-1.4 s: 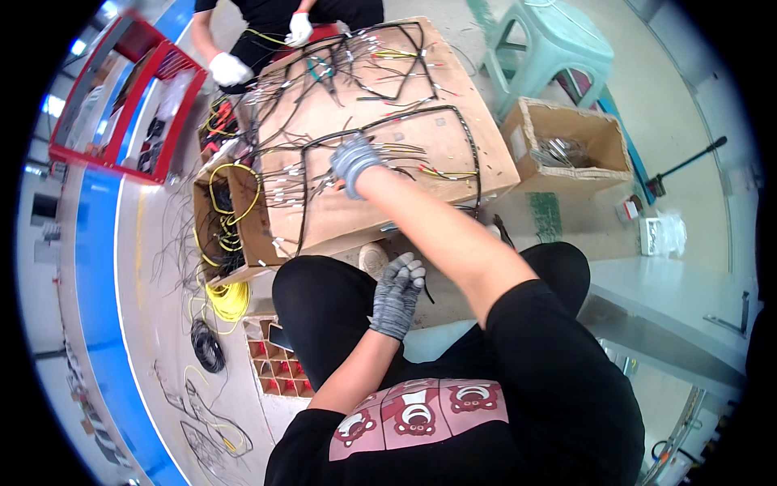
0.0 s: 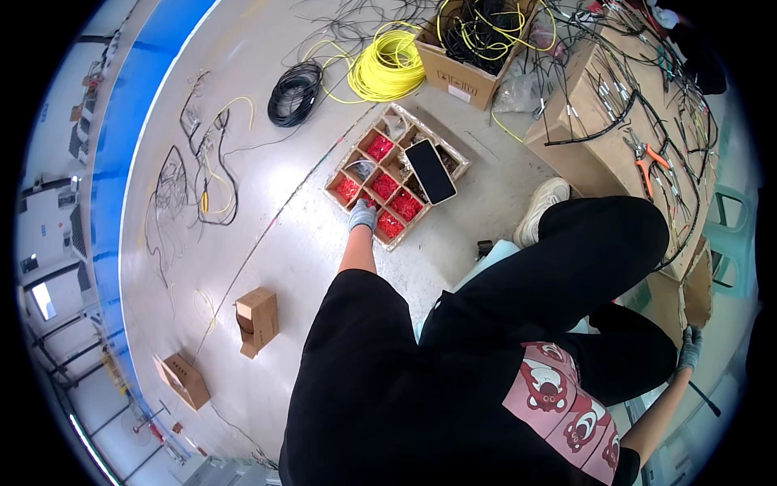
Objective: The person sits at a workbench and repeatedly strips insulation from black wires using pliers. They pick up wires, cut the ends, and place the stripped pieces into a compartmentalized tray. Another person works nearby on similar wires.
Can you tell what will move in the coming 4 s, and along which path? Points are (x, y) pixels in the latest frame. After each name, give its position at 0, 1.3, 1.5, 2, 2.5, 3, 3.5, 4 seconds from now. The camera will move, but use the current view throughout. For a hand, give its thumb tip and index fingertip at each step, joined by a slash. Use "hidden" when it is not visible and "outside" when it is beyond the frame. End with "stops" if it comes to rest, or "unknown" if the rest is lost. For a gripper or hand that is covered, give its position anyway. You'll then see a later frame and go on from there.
left hand: (372, 208)/(365, 203) (375, 202)/(371, 205) (369, 203)/(369, 205) (365, 211)/(365, 209) (358, 197)/(367, 200) (386, 191)/(386, 192) stops
right hand: (688, 328)/(689, 324) (682, 367)/(683, 365) (688, 350)/(689, 347) (690, 337)/(690, 333) (689, 340)/(690, 336) (691, 344)/(692, 341) (688, 359)/(689, 355) (688, 363)/(688, 361)

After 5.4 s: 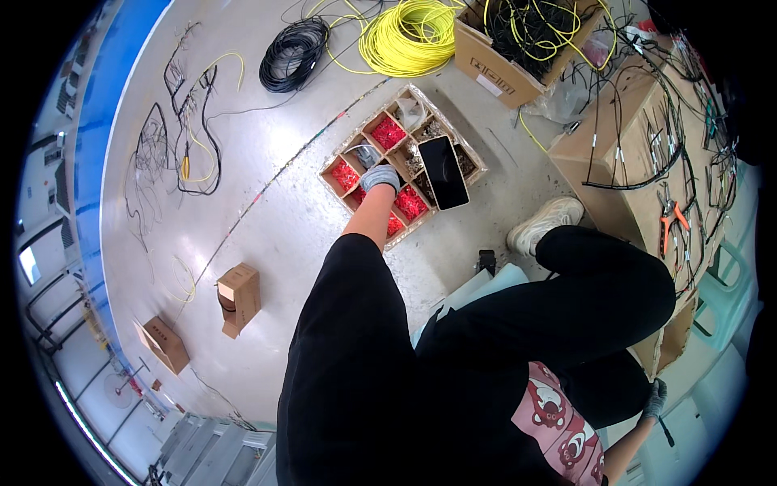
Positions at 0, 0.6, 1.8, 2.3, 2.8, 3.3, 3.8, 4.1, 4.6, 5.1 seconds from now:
black wire harness: (686, 160) (686, 160) (686, 160) (686, 160) (686, 160) (686, 160) (686, 160) (686, 160) (687, 197) (693, 208)
handful of red crimp terminals: hidden hidden hidden (371, 197) (371, 210) (577, 282) (629, 377) hidden hidden hidden
red crimp terminal: hidden hidden hidden hidden hidden hidden hidden (621, 390) (667, 362) (677, 335)
left hand: (389, 177)/(387, 176) (389, 178)/(385, 178) (383, 183)/(373, 180) (374, 193)/(374, 194) (365, 201)/(365, 203) (585, 296)/(589, 290) (633, 393)/(627, 381) (628, 381)/(622, 379) (642, 280)/(640, 278) (663, 302)/(664, 296)
right hand: (656, 382)/(656, 379) (649, 392)/(649, 389) (640, 403)/(641, 399) (657, 378)/(657, 374) (657, 377)/(656, 373) (676, 355)/(680, 343) (633, 387)/(634, 383) (623, 395)/(626, 393) (667, 365)/(669, 363) (677, 339)/(679, 336)

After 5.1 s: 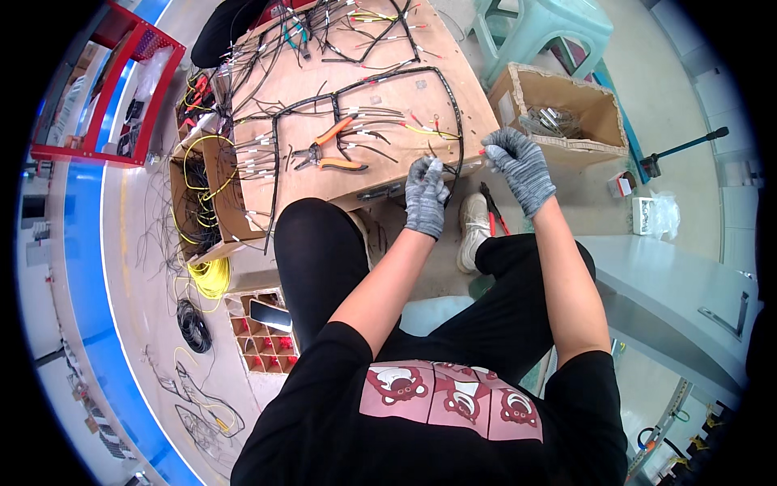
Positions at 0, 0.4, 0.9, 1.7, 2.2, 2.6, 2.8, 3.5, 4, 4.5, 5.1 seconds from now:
black crimping pliers with red-tipped handles: (492, 207) (492, 207) (492, 207) (492, 207) (492, 207) (492, 207) (492, 207) (492, 207) (486, 205) (489, 202) (525, 208)
black wire harness: (367, 83) (370, 81) (368, 81) (374, 83) (372, 79) (370, 81) (372, 81) (400, 75) (398, 75) (380, 74) (359, 85)
red crimp terminal: (482, 151) (475, 150) (460, 134) (481, 127) (474, 129) (476, 133) (474, 134) (445, 130) (419, 134) (433, 135) (449, 137)
left hand: (438, 163)/(432, 160) (443, 154)/(450, 146) (430, 135)/(446, 131) (470, 142)/(463, 147) (472, 140)/(470, 139) (471, 142)/(470, 141) (471, 141)/(471, 141) (447, 137)/(446, 137) (422, 136)/(420, 144) (441, 148)/(438, 153) (452, 143)/(452, 148)
right hand: (490, 150)/(487, 145) (481, 146)/(480, 141) (469, 130)/(467, 125) (490, 119)/(486, 115) (485, 122)/(480, 115) (487, 126)/(480, 117) (483, 127)/(477, 118) (530, 220)/(540, 212) (486, 230)/(497, 219) (483, 203)/(491, 207) (517, 228)/(513, 221)

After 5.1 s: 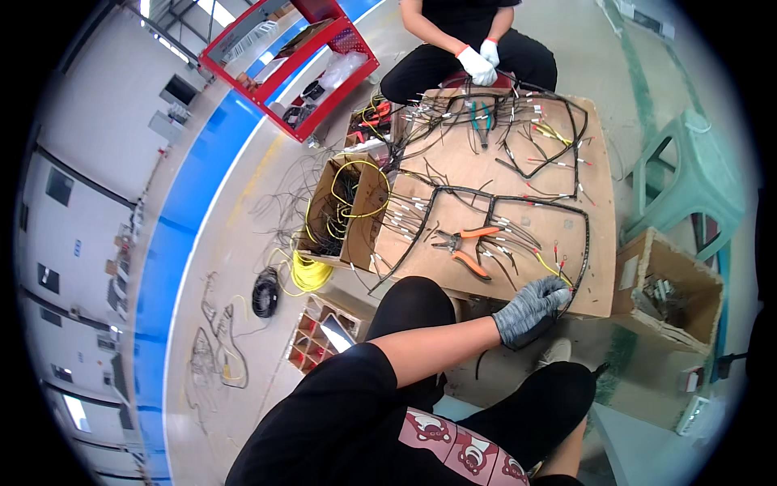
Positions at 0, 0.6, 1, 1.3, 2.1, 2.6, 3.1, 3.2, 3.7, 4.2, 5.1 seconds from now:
black crimping pliers with red-tipped handles: (600, 371) (583, 474) (609, 321) (580, 305) (582, 302) (574, 308) (611, 323) (602, 317) (570, 294) (573, 292) (564, 293)
black wire harness: (522, 200) (520, 200) (529, 205) (527, 205) (536, 208) stops
red crimp terminal: (569, 288) (566, 278) (564, 270) (557, 271) hidden hidden hidden hidden hidden hidden hidden
left hand: (569, 296)/(567, 298) (572, 279)/(576, 276) (563, 274)/(563, 275) (554, 277)/(554, 277) (558, 287)/(562, 284) (559, 286)/(560, 285) (537, 270)/(561, 275) (527, 270)/(555, 275) (535, 279)/(568, 284) (542, 281)/(572, 288) (547, 288)/(566, 290)
right hand: (583, 385)/(584, 376) (569, 483)/(594, 444) (607, 363)/(636, 322) (591, 346)/(612, 306) (598, 332)/(603, 308) (580, 331)/(587, 321) (588, 327)/(587, 321) (576, 323)/(577, 315) (553, 312)/(567, 302) (554, 308)/(568, 299) (551, 313)/(563, 306)

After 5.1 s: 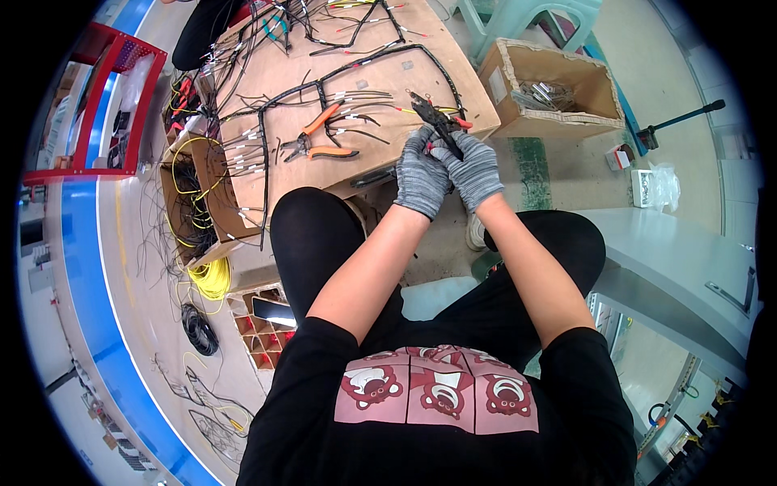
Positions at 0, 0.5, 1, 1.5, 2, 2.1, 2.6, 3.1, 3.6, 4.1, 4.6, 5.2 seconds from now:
black crimping pliers with red-tipped handles: (437, 122) (503, 99) (479, 91) (475, 96) (467, 100) (468, 99) (465, 102) (499, 299) (514, 235) (499, 147) (495, 145) (509, 134)
red crimp terminal: (430, 146) (451, 132) (472, 119) (475, 127) (481, 136) (482, 137) (475, 131) (468, 125) (461, 124) hidden hidden hidden
left hand: (418, 131)/(438, 122) (432, 131)/(436, 127) (449, 132)/(454, 132) (469, 139)/(471, 140) (474, 141)/(474, 143) (475, 141)/(475, 142) (475, 135)/(477, 140) (466, 128)/(470, 131) (457, 131)/(461, 133) (466, 136)/(469, 137) (463, 133)/(467, 134) (430, 117)/(446, 125)
right hand: (437, 149)/(445, 138) (492, 116)/(490, 113) (480, 115)/(478, 110) (480, 116)/(483, 111) (481, 123)/(484, 119) (482, 125)/(483, 118) (481, 124)/(480, 112) (506, 321)/(501, 312) (513, 273)/(509, 234) (530, 179)/(527, 133) (522, 163)/(520, 147) (509, 155)/(513, 161)

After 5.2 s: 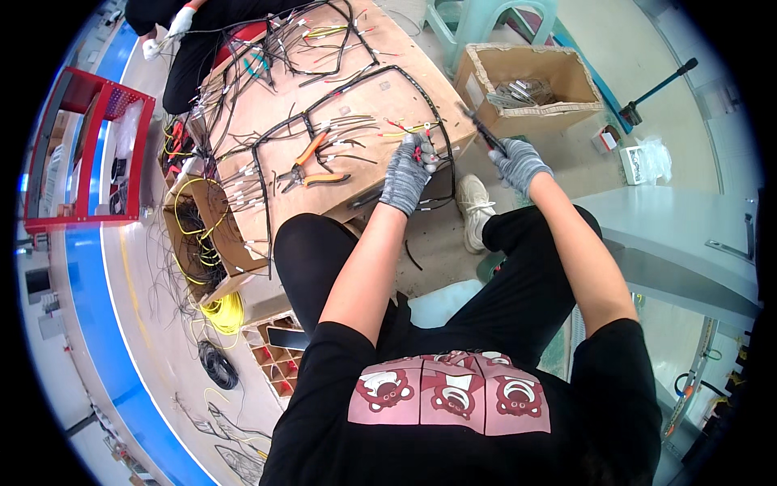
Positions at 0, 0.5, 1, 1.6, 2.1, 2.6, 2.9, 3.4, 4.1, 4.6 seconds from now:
black crimping pliers with red-tipped handles: (489, 136) (422, 124) (415, 135) (417, 131) (422, 117) (494, 88) (479, 92) (473, 103) (472, 105) (463, 116)
red crimp terminal: hidden hidden hidden (425, 153) (403, 165) hidden hidden hidden (474, 135) (476, 141)
left hand: (411, 133)/(428, 138) (385, 138)/(427, 135) (396, 130)/(433, 125) (420, 157)/(421, 147) (396, 167)/(393, 156) (408, 201)/(409, 193) (421, 175)/(420, 170) (462, 146)/(463, 143) (466, 146)/(468, 143) (469, 147)/(468, 146)
right hand: (492, 156)/(497, 162) (434, 148)/(435, 135) (435, 155)/(434, 138) (434, 159)/(436, 143) (436, 149)/(438, 139) (489, 111)/(487, 113) (481, 117)/(480, 120) (478, 125)/(483, 127) (480, 128)/(485, 126) (482, 131)/(484, 127)

